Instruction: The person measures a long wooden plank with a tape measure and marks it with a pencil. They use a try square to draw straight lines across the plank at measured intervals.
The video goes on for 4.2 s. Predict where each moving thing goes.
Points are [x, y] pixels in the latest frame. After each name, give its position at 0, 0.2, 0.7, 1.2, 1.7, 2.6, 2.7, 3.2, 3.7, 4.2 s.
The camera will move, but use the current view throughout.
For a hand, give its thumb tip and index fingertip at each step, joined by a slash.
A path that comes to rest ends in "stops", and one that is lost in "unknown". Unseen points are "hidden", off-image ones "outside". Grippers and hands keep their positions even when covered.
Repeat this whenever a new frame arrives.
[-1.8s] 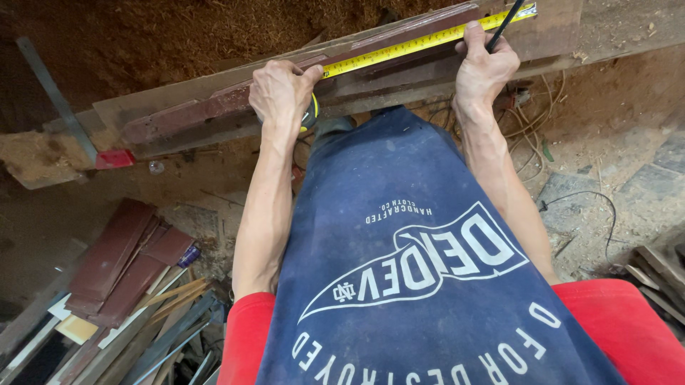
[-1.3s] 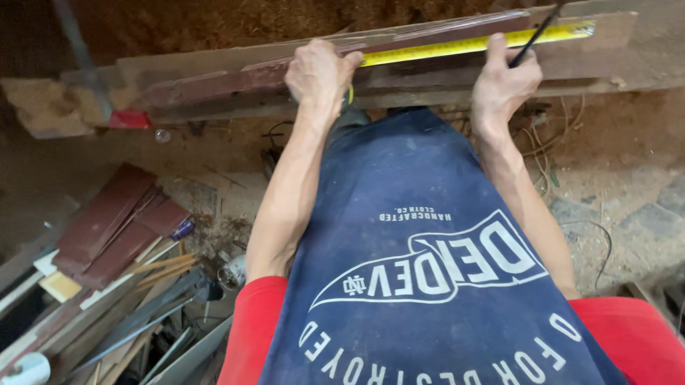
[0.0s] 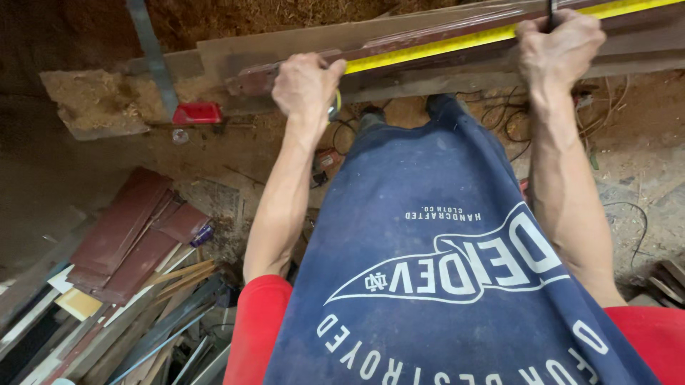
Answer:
yellow and black tape measure: [332, 104] [335, 97] [278, 109] [224, 120] [232, 119] [260, 159] [249, 158] [178, 115] [116, 79] [130, 71]
black pencil: [552, 13] [519, 2] [350, 34] [357, 36] [364, 38] [260, 98] [253, 136] [163, 98] [93, 62] [163, 13]
steel try square with red handle: [158, 71] [158, 71] [158, 71] [158, 71] [158, 71] [158, 71] [158, 71] [106, 111] [59, 141] [105, 106]
left hand: [341, 64]/[321, 68] [339, 54]/[314, 59] [322, 48]/[304, 50] [218, 82]/[204, 91] [223, 80]/[206, 87] [216, 137]/[235, 130] [202, 138]/[219, 134] [162, 124]/[174, 140] [155, 162]/[148, 159] [198, 160]/[181, 159]
right hand: [545, 25]/[541, 28] [505, 10]/[518, 7] [336, 44]/[346, 45] [349, 54]/[343, 49] [360, 57]/[356, 51] [254, 122]/[266, 115] [241, 152]/[251, 138] [169, 120]/[186, 108] [111, 81]/[122, 65] [146, 31]/[161, 39]

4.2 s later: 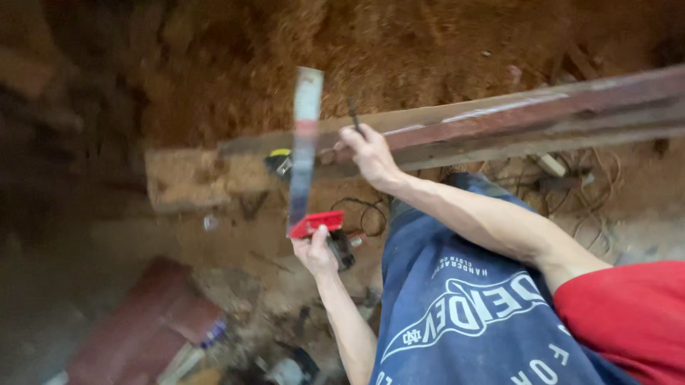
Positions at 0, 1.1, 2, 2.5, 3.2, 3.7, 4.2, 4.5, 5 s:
black pencil: [355, 120] [676, 113] [649, 104] outside [656, 113] [654, 113] outside [682, 108] outside
steel try square with red handle: [303, 176] [536, 131] [526, 125] [512, 129] [531, 124] [531, 122] [517, 128] [534, 122] [520, 128]
left hand: [323, 226]/[308, 224] [494, 125]/[476, 118] [488, 121]/[471, 117] [482, 124]/[465, 120] [484, 123]/[465, 118] [482, 124]/[464, 120] [485, 121]/[469, 117] stops
right hand: [344, 130]/[341, 135] [641, 117]/[643, 113] [630, 112]/[629, 103] outside/[656, 103] [627, 98]/[649, 91] [630, 94]/[648, 93] [677, 99]/[669, 93] [647, 105]/[640, 96] [659, 100]/[647, 94]

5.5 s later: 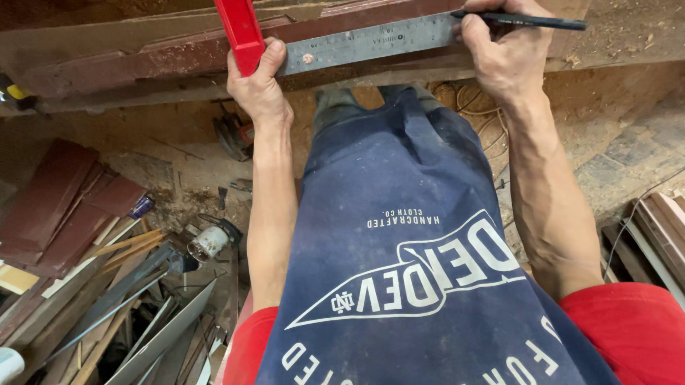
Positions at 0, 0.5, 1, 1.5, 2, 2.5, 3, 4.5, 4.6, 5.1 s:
black pencil: [519, 19] [524, 17] [522, 14] [521, 17] [522, 22] [523, 18] [529, 13] [512, 16] [538, 23] [589, 24]
steel try square with red handle: [340, 48] [341, 48] [339, 47] [339, 46] [340, 49] [342, 47] [342, 44] outside outside outside
left hand: [278, 43]/[257, 34] [279, 43]/[257, 33] [278, 43]/[257, 33] [279, 41]/[258, 32] [280, 41]/[259, 32] [282, 40]/[260, 31] [281, 39]/[260, 30] [442, 43]/[450, 48] [462, 51]/[466, 61] [490, 65]/[554, 24]
right hand: [470, 14]/[467, 11] [477, 14]/[471, 10] [475, 17]/[472, 16] [477, 16]/[472, 11] [477, 17]/[473, 10] [478, 17]/[475, 13] [480, 12]/[478, 6] [458, 51]/[484, 58] [485, 42]/[507, 58] [531, 35]/[545, 54]

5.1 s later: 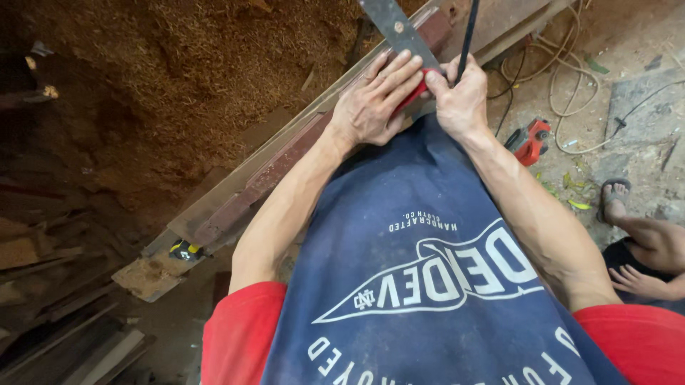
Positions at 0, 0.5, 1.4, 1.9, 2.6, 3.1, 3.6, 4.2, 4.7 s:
black pencil: [469, 38] [477, 41] [475, 53] [475, 47] [504, 25] [454, 76] [469, 63] [486, 70] [434, 73]
steel try square with red handle: [399, 30] [400, 37] [405, 50] [404, 46] [396, 44] [396, 48] [399, 47] [396, 40] [375, 61]
long reddish-brown wooden plank: [321, 130] [332, 141] [329, 145] [321, 144] stops
left hand: [406, 115]/[425, 69] [408, 106]/[415, 61] [404, 116]/[411, 78] [402, 113]/[410, 75] [400, 114]/[407, 76] [399, 116]/[406, 77] [403, 116]/[410, 79] [404, 118]/[413, 81] [360, 65]/[336, 53]
right hand: [430, 72]/[450, 79] [431, 61]/[455, 73] [432, 73]/[454, 86] [432, 69]/[452, 83] [467, 41]/[464, 42] [431, 61]/[428, 56] [441, 53]/[435, 45] [451, 66]/[449, 63] [400, 99]/[429, 98]

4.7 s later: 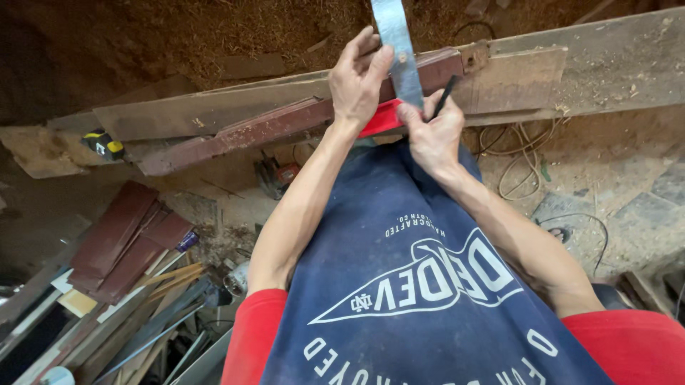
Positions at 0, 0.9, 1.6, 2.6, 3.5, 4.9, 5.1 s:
black pencil: [443, 98] [286, 129] [340, 110] [349, 136] [350, 149] [342, 141] [345, 141]
steel try square with red handle: [400, 58] [197, 118] [212, 155] [218, 148] stops
long reddish-brown wooden plank: [306, 113] [357, 107] [423, 101] [414, 115] stops
left hand: [386, 53]/[370, 30] [187, 129]/[191, 118] [216, 152]/[208, 146] [281, 133]/[285, 120] stops
right hand: [403, 105]/[428, 118] [280, 141]/[282, 125] [351, 126]/[345, 113] [314, 130]/[336, 148] [324, 133]/[328, 132] [317, 129]/[316, 129] [320, 130]/[318, 127]

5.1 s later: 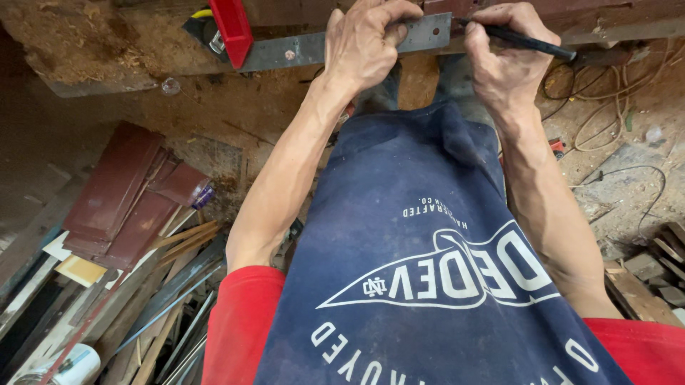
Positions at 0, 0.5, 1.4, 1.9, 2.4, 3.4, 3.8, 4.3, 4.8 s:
black pencil: [518, 40] [523, 31] outside outside outside outside outside outside outside
steel try square with red handle: [314, 48] [312, 47] [362, 16] [365, 46] [351, 40] [362, 20] [358, 19] [359, 17] [364, 11]
left hand: [402, 28]/[415, 14] [400, 25]/[413, 11] [298, 76]/[310, 85] outside outside/[351, 9] outside outside outside outside
right hand: [478, 23]/[479, 18] [477, 13]/[479, 11] outside outside outside outside outside outside outside

